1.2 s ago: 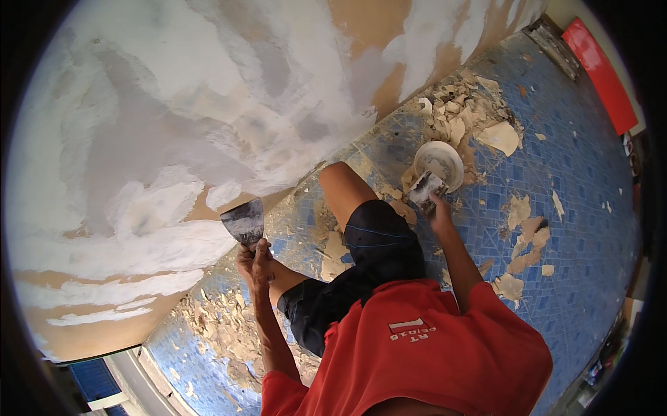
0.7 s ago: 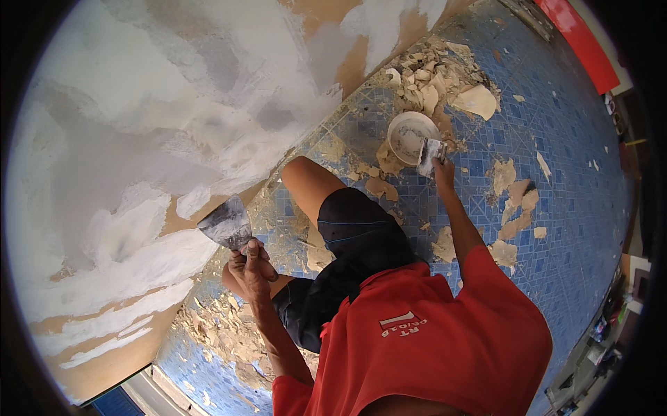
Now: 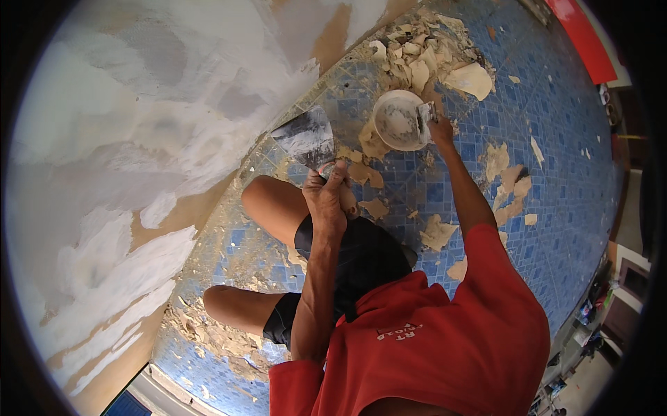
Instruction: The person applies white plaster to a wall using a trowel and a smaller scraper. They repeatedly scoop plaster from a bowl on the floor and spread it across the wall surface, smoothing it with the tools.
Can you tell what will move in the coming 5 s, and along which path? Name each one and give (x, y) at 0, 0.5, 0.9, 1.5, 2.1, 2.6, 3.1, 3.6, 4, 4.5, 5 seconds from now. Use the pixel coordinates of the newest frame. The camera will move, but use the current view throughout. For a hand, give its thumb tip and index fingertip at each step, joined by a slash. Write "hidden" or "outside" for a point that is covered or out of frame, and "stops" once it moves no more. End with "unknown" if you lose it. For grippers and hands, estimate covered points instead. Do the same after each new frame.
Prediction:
wide putty knife with handle: (310, 142) (324, 113) (302, 110) (284, 105) (279, 111) (282, 128) (290, 127) (284, 116) (278, 107) (280, 95) (335, 110)
rectangular metal scraper: (426, 120) (430, 119) (421, 108) (363, 106) (362, 130) (365, 118) (369, 115) (335, 113) (360, 91) (351, 141) (419, 100)
white plaster bowl: (401, 120) (394, 125) (371, 118) (354, 131) (345, 120) (344, 123) (347, 118) (363, 109) (356, 113) (353, 113) (391, 120)
left hand: (340, 163)/(339, 166) (353, 134)/(349, 138) (344, 129)/(326, 129) (322, 121)/(311, 123) (324, 127)/(307, 130) (315, 142)/(303, 141) (329, 147)/(320, 151) (313, 136)/(323, 143) (306, 125)/(317, 144) (298, 114)/(309, 129) (350, 119)/(354, 130)
right hand: (429, 122)/(431, 122) (435, 124)/(436, 127) (425, 109)/(424, 106) (390, 108)/(373, 95) (364, 146)/(370, 145) (369, 122)/(366, 119) (365, 119)/(370, 122) (340, 123)/(348, 117) (363, 101)/(371, 99) (362, 139)/(351, 135) (426, 106)/(422, 104)

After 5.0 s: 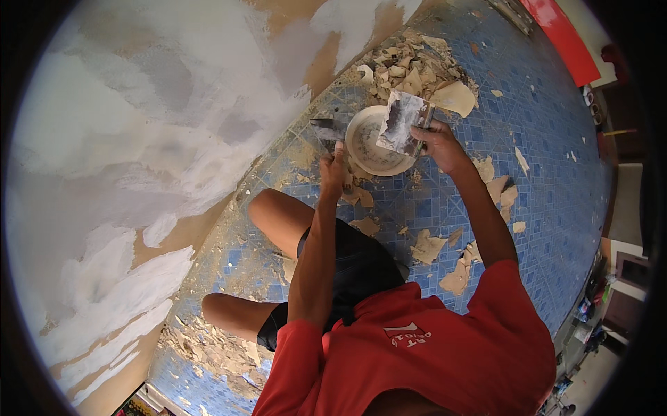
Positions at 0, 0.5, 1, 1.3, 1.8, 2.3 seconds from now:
wide putty knife with handle: (327, 134) (346, 153) (347, 163) (336, 158) (318, 156) (305, 153)
rectangular metal scraper: (404, 123) (391, 132) (379, 133) (394, 111) (367, 147) (343, 131)
white plaster bowl: (379, 142) (389, 163) stops
left hand: (341, 143)/(345, 153) (339, 164)/(346, 173) (337, 182)/(346, 182) (328, 179)/(338, 181) (316, 178)/(325, 174) (311, 177)/(318, 181)
right hand: (411, 129)/(407, 127) (400, 141)/(393, 126) (386, 141)/(373, 121) (402, 124)/(396, 112) (389, 156)/(363, 147) (367, 145)/(341, 137)

